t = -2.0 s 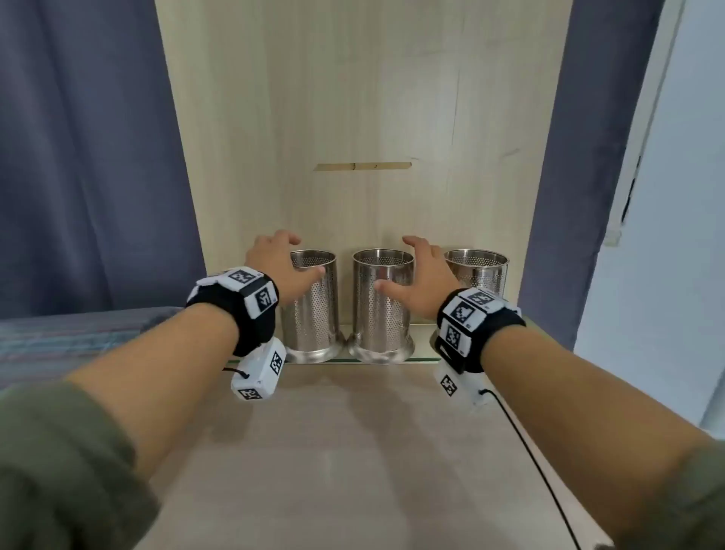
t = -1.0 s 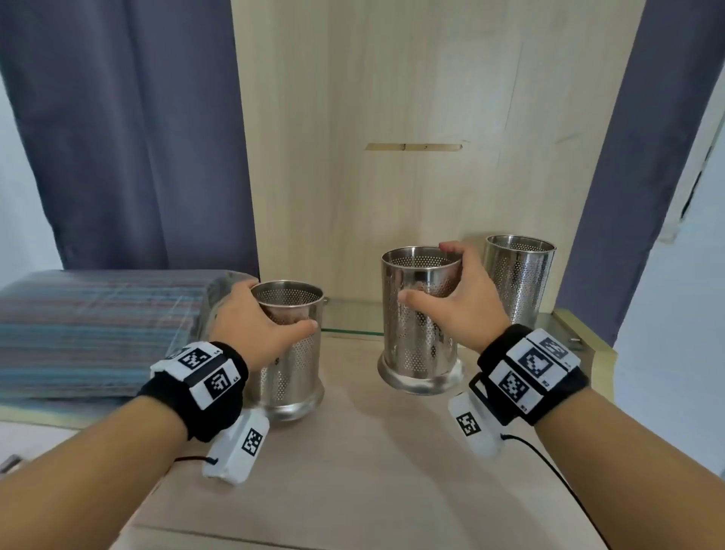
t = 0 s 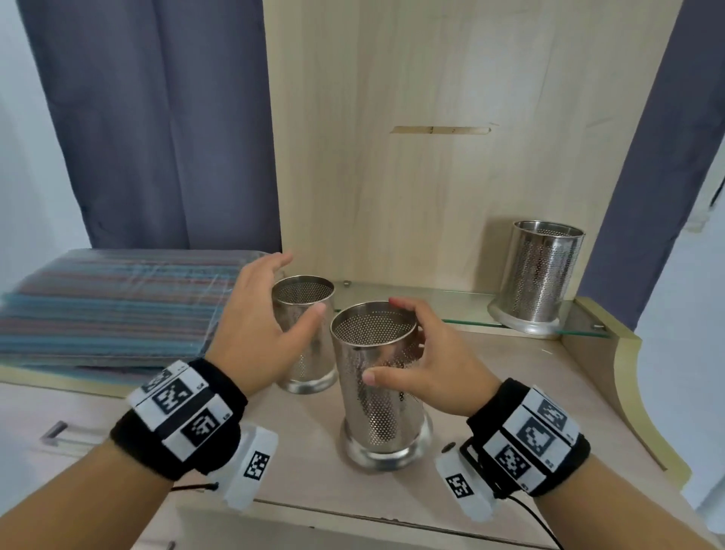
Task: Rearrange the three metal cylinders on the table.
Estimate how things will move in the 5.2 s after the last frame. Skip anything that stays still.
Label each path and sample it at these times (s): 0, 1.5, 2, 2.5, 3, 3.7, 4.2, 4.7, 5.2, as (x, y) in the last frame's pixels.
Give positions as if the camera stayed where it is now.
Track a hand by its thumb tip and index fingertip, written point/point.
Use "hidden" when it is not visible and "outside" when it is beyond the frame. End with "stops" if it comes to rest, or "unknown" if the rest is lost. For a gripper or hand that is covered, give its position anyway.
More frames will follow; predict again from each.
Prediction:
perforated metal cylinder: (381, 383) (268, 390) (280, 367) stops
perforated metal cylinder: (538, 277) (538, 277) (538, 277) (538, 277) (538, 277) (538, 277) (536, 275) (589, 328) (570, 391)
clear plastic bag of straws: (130, 304) (118, 296) (189, 221) (461, 121) (480, 355) (467, 360) (473, 361) (478, 361) (479, 363)
left hand: (321, 303)/(290, 253) (209, 271)/(211, 265) (128, 158)/(136, 152) (402, 108)/(368, 2) (460, 263)/(446, 224) (485, 339)/(440, 256) (491, 341)/(450, 259) (491, 341)/(455, 260) (496, 343)/(456, 264)
right hand: (367, 376)/(389, 299) (262, 361)/(292, 301) (221, 243)/(262, 206) (579, 81)/(477, 40) (517, 246)/(469, 236) (508, 257)/(518, 242) (517, 254)/(564, 224) (570, 304)/(619, 268) (553, 377)/(596, 324)

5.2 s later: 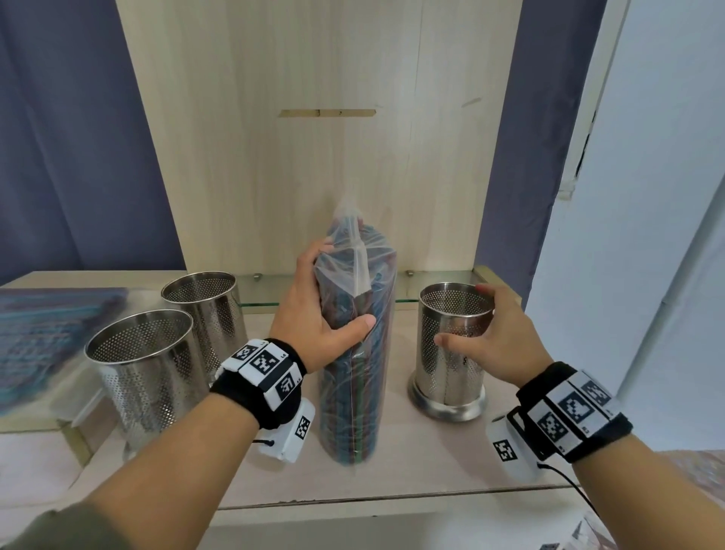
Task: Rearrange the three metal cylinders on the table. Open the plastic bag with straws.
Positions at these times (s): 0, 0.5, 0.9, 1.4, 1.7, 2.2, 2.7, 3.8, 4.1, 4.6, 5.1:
perforated metal cylinder: (452, 352) (451, 353) (440, 362) stops
left hand: (371, 316)/(332, 244) (371, 318)/(332, 244) (350, 286)/(344, 249) (355, 248)/(352, 259) (357, 234)/(355, 259) (355, 250)/(357, 260) (349, 249)/(345, 272) (345, 245)/(359, 244) (338, 236)/(357, 227) (330, 234)/(361, 215) (332, 269)/(328, 268)
right hand: (437, 341)/(475, 288) (432, 330)/(471, 270) (385, 250)/(374, 251) (365, 251)/(367, 250) (355, 244)/(352, 255) (358, 242)/(363, 258) (363, 244)/(356, 262) (370, 234)/(363, 215) (388, 230)/(362, 227) (388, 240)/(365, 208) (380, 272)/(394, 261)

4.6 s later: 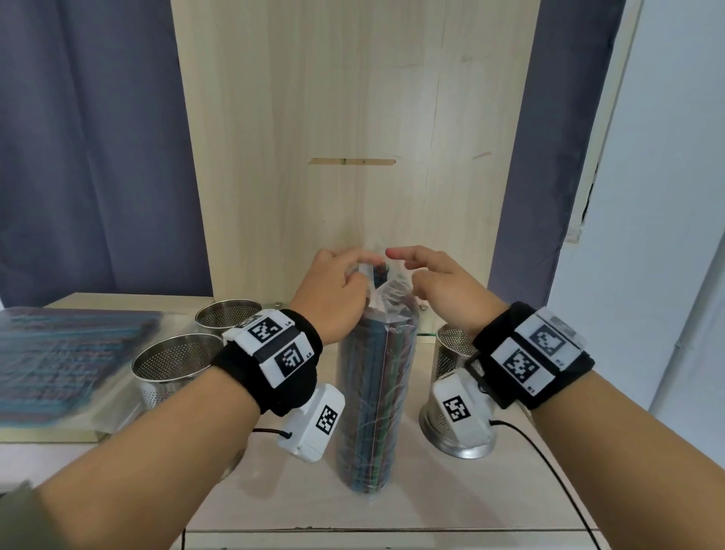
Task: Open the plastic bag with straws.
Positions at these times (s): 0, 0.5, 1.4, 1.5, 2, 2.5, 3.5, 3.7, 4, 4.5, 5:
clear plastic bag of straws: (376, 372) (374, 374) (374, 376) (373, 376) (372, 384) (374, 383) (370, 390) (369, 386) (367, 382) (367, 378) (363, 370)
left hand: (355, 271)/(384, 255) (356, 302)/(353, 301) (357, 337)/(354, 274) (353, 339)/(349, 270) (354, 361)/(355, 270) (352, 372)/(359, 285) (350, 394)/(350, 278) (345, 386)/(359, 301) (354, 374)/(356, 314) (381, 401)/(341, 307) (380, 395)/(335, 308)
right hand: (408, 278)/(386, 249) (399, 307)/(413, 298) (405, 338)/(413, 275) (398, 347)/(414, 270) (407, 372)/(408, 282) (400, 383)/(380, 276) (393, 385)/(359, 332) (390, 374)/(367, 307) (389, 348)/(417, 279) (372, 360)/(378, 306) (365, 371)/(384, 307)

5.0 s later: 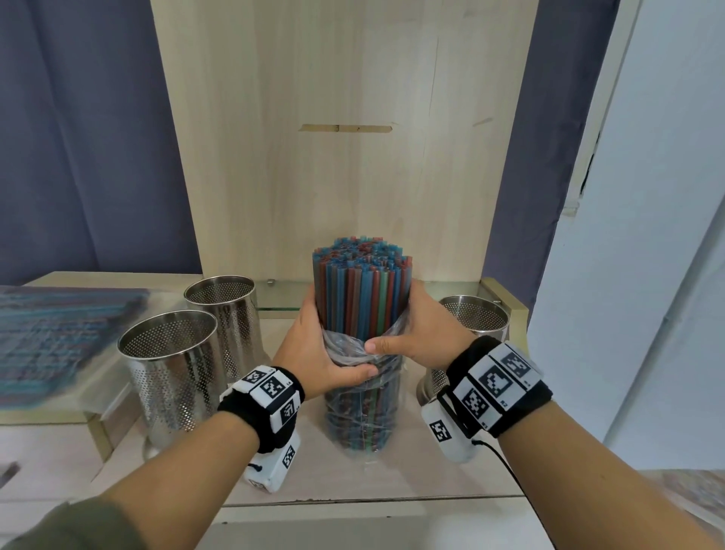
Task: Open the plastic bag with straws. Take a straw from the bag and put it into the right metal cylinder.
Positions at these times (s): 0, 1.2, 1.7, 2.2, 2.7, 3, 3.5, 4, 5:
bunch of blue, red and green straws: hidden hidden (409, 300) (413, 303) (423, 274) (425, 267) (416, 261) (433, 241) (496, 252)
left hand: (379, 369)/(331, 282) (378, 363)/(323, 280) (377, 363)/(318, 280) (378, 365)/(322, 279) (380, 363)/(321, 281) (378, 363)/(323, 279) (375, 345)/(323, 276) (372, 345)/(320, 279) (370, 342)/(323, 281)
right hand: (364, 345)/(382, 280) (374, 303)/(396, 283) (385, 312)/(394, 301) (388, 309)/(395, 321) (403, 264)/(401, 263) (404, 252)/(406, 251) (397, 248)/(396, 239) (419, 205)/(423, 198) (479, 217)/(484, 214)

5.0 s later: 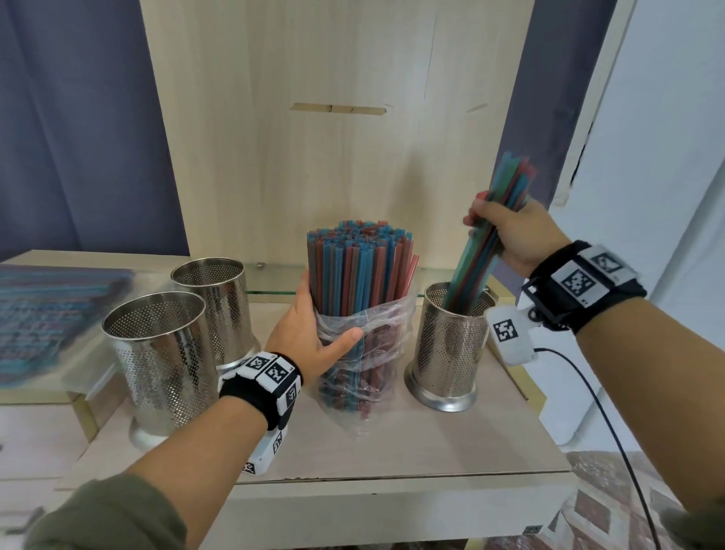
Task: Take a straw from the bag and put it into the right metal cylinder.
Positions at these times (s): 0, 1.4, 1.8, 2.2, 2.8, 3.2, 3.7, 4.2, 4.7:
perforated metal cylinder: (450, 346) (444, 344) (433, 335) (430, 329) stops
bunch of blue, red and green straws: (487, 238) (443, 270) stops
bunch of blue and red straws: hidden hidden hidden hidden hidden (322, 255) (324, 237) (312, 174) (385, 101)
left hand: (359, 326)/(313, 264) (362, 330)/(316, 268) (362, 318)/(321, 262) (360, 301)/(311, 266) (344, 256)/(319, 261) (338, 242)/(334, 253) (347, 208)/(338, 217) (330, 107)/(327, 120) (376, 3)/(380, 32)
right hand: (471, 204)/(476, 201) (430, 340)/(460, 285) (411, 328)/(447, 277) (410, 324)/(448, 274) stops

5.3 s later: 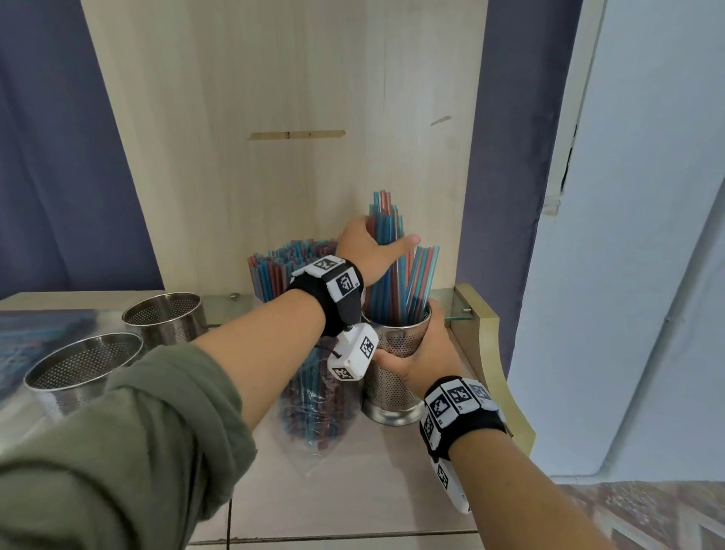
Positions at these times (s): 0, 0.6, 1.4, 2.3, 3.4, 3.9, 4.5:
bunch of blue and red straws: (387, 272) (394, 289) hidden hidden hidden hidden hidden
bunch of blue and red straws: hidden hidden hidden hidden (271, 265) (262, 244) (270, 233)
left hand: (418, 236)/(391, 234) (419, 261)/(381, 200) (322, 295)/(251, 286) (321, 308)/(259, 270) (279, 240)/(272, 258) (271, 210)/(262, 214) (284, 200)/(279, 197)

